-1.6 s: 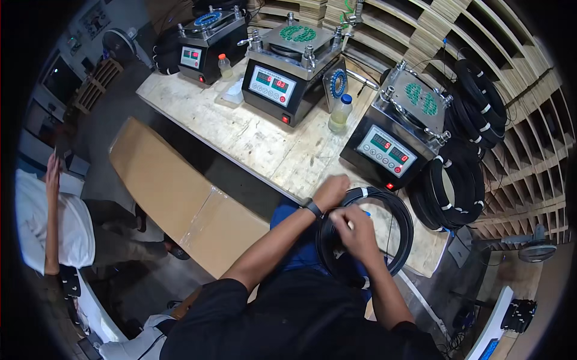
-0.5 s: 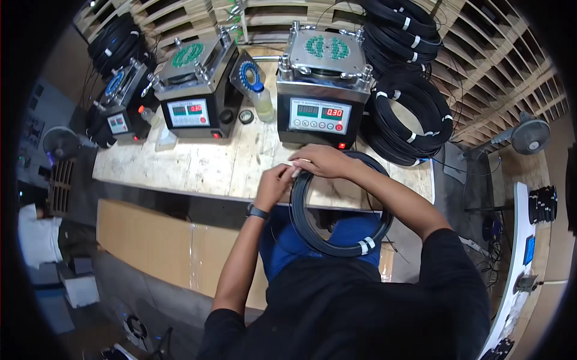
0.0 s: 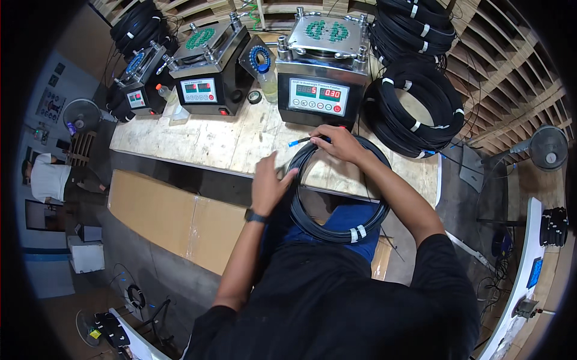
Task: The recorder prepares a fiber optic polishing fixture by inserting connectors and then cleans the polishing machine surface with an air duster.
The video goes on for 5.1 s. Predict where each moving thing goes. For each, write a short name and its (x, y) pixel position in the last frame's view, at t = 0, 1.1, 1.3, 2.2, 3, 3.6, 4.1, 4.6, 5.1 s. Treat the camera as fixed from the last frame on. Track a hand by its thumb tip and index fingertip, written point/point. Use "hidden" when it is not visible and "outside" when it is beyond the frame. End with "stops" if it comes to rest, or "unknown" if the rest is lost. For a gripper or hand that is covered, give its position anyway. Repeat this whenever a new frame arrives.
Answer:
coiled black fiber optic cable with white tape: (339, 188) (341, 187) (331, 156) (323, 83) (323, 93) (319, 83) (326, 83) (328, 86) (314, 76)
blue fiber connector: (294, 143) (300, 133) (297, 96) (269, 25) (324, 17) (317, 16) (312, 16) (316, 2) (194, 54)
blue fiber connector: hidden (347, 120) (361, 103) (402, 36) (340, 21) (357, 14) (342, 21) (330, 14) (254, 26)
left hand: (291, 169)/(275, 159) (307, 162)/(294, 157) (300, 127)/(289, 114) (282, 45)/(256, 47) (314, 19)/(304, 25) (328, 18)/(335, 2) (304, 15)/(305, 15) (307, 5)/(306, 8) (203, 61)/(213, 60)
right hand: (314, 142)/(315, 138) (356, 148)/(369, 131) (365, 139)/(383, 118) (367, 52)/(392, 58) (345, 23)/(349, 27) (342, 23)/(352, 21) (350, 20)/(355, 21) (339, 12)/(347, 21) (267, 36)/(264, 39)

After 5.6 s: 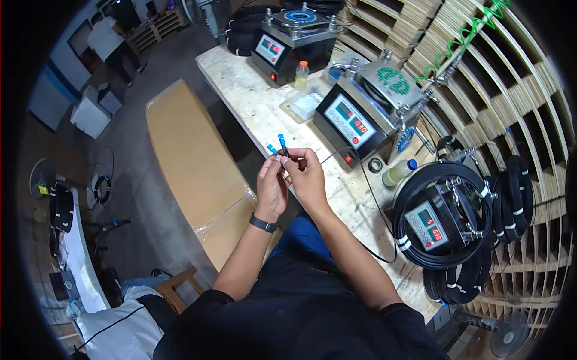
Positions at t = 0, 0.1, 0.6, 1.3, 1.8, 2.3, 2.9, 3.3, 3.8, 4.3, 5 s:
blue fiber connector: (272, 149) (274, 150) (273, 156) (284, 161) (283, 157) (292, 151) (292, 148) (291, 146) (339, 135) (465, 101) (507, 132)
blue fiber connector: (282, 141) (281, 150) (279, 156) (291, 165) (289, 159) (298, 153) (298, 149) (296, 148) (347, 139) (522, 227) (528, 187)
left hand: (277, 157)/(285, 155) (276, 158)/(286, 155) (277, 160)/(288, 161) (285, 166)/(295, 171) (284, 161)/(293, 165) (293, 155)/(301, 159) (292, 152)/(300, 156) (291, 151)/(300, 154) (345, 144)/(352, 147) (460, 120)/(467, 117) (497, 131)/(497, 127)
right hand: (286, 160)/(289, 156) (285, 167)/(288, 162) (300, 163)/(306, 146) (294, 157)/(293, 161) (308, 123)/(308, 123) (313, 127)/(312, 123) (293, 137)/(292, 142) (314, 102)/(314, 100) (345, 187)/(354, 168) (510, 262)/(515, 247) (525, 198)/(523, 196)

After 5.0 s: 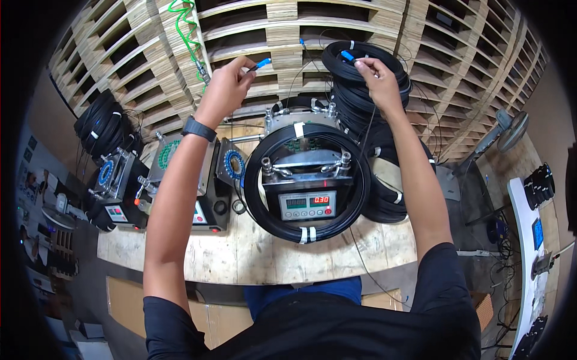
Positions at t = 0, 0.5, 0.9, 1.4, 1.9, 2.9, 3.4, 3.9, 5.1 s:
blue fiber connector: (263, 63) (290, 112) (285, 113) (285, 113) (289, 115) hidden hidden hidden hidden
blue fiber connector: (347, 57) (318, 114) (312, 122) (311, 124) hidden hidden hidden hidden hidden
left hand: (254, 77)/(253, 74) (282, 120)/(285, 113) (278, 120)/(278, 114) (277, 120)/(276, 115) (280, 121)/(280, 115) (280, 113)/(278, 111) (278, 116)/(277, 113) (276, 116)/(274, 115) (255, 187)/(242, 183)
right hand: (355, 68)/(354, 68) (324, 114)/(326, 112) (318, 119)/(321, 117) (312, 119)/(318, 114) (308, 122)/(312, 115) (294, 119)/(300, 114) (296, 123)/(305, 117) (295, 126)/(306, 118) (362, 176)/(365, 160)

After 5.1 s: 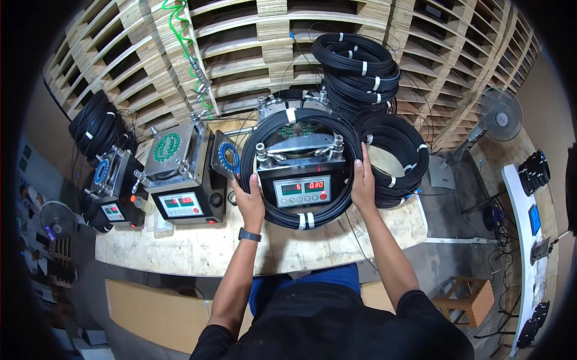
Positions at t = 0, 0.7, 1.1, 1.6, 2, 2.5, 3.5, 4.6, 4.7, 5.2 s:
left hand: (251, 175)/(238, 173) (252, 177)/(248, 180) (252, 180)/(250, 184) (251, 178)/(248, 183) (252, 179)/(247, 181) (253, 180)/(247, 179) (213, 181)/(222, 171) (255, 93)/(257, 98) (254, 93)/(256, 99) (250, 98)/(254, 101)
right hand: (356, 162)/(359, 146) (343, 104)/(344, 101) (307, 96)/(313, 102) (321, 87)/(318, 93) (326, 87)/(321, 93) (336, 88)/(331, 91) (345, 91)/(340, 94) (351, 122)/(342, 121) stops

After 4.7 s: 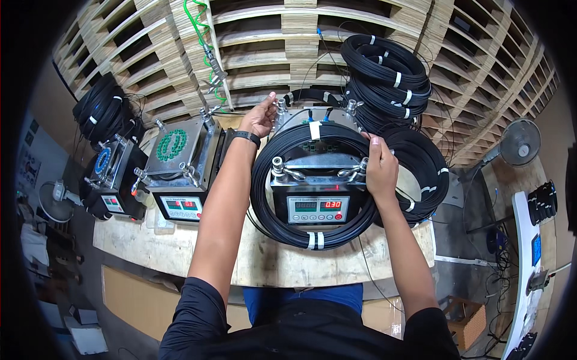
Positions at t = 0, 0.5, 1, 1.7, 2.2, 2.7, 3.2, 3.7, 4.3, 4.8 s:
left hand: (273, 93)/(275, 99) (269, 97)/(273, 101) (269, 96)/(280, 98) (270, 98)/(269, 105) (292, 163)/(308, 170) (262, 165)/(262, 182) (265, 175)/(256, 186) (263, 171)/(257, 189) (261, 174)/(260, 186) (263, 169)/(267, 187)
right hand: (377, 139)/(367, 136) (378, 140)/(368, 137) (378, 140)/(367, 136) (379, 139)/(372, 137) (374, 137)/(367, 133) (374, 137)/(369, 135) (370, 141)/(365, 138) (374, 142)/(370, 139) (347, 185)/(357, 177) (373, 178)/(376, 175)

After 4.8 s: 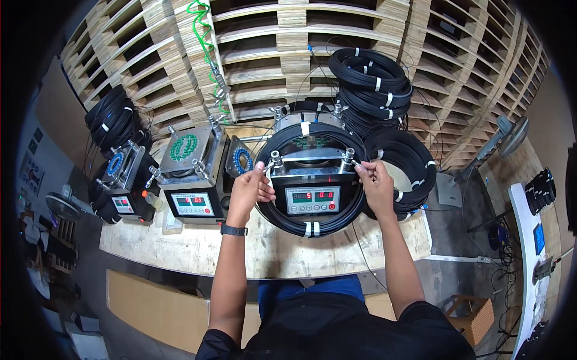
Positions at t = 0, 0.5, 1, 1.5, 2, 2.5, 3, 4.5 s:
left hand: (262, 165)/(266, 181) (262, 169)/(258, 180) (264, 172)/(260, 181) (304, 231)/(301, 216) (304, 233)/(301, 214) (306, 232)/(301, 213) (304, 231)/(303, 222) (306, 236)/(303, 219)
right hand: (357, 168)/(361, 166) (357, 167)/(360, 165) (359, 168)/(363, 163) (311, 227)/(311, 213) (310, 228)/(309, 213) (310, 228)/(309, 213) (317, 230)/(321, 211) (321, 215)/(319, 202)

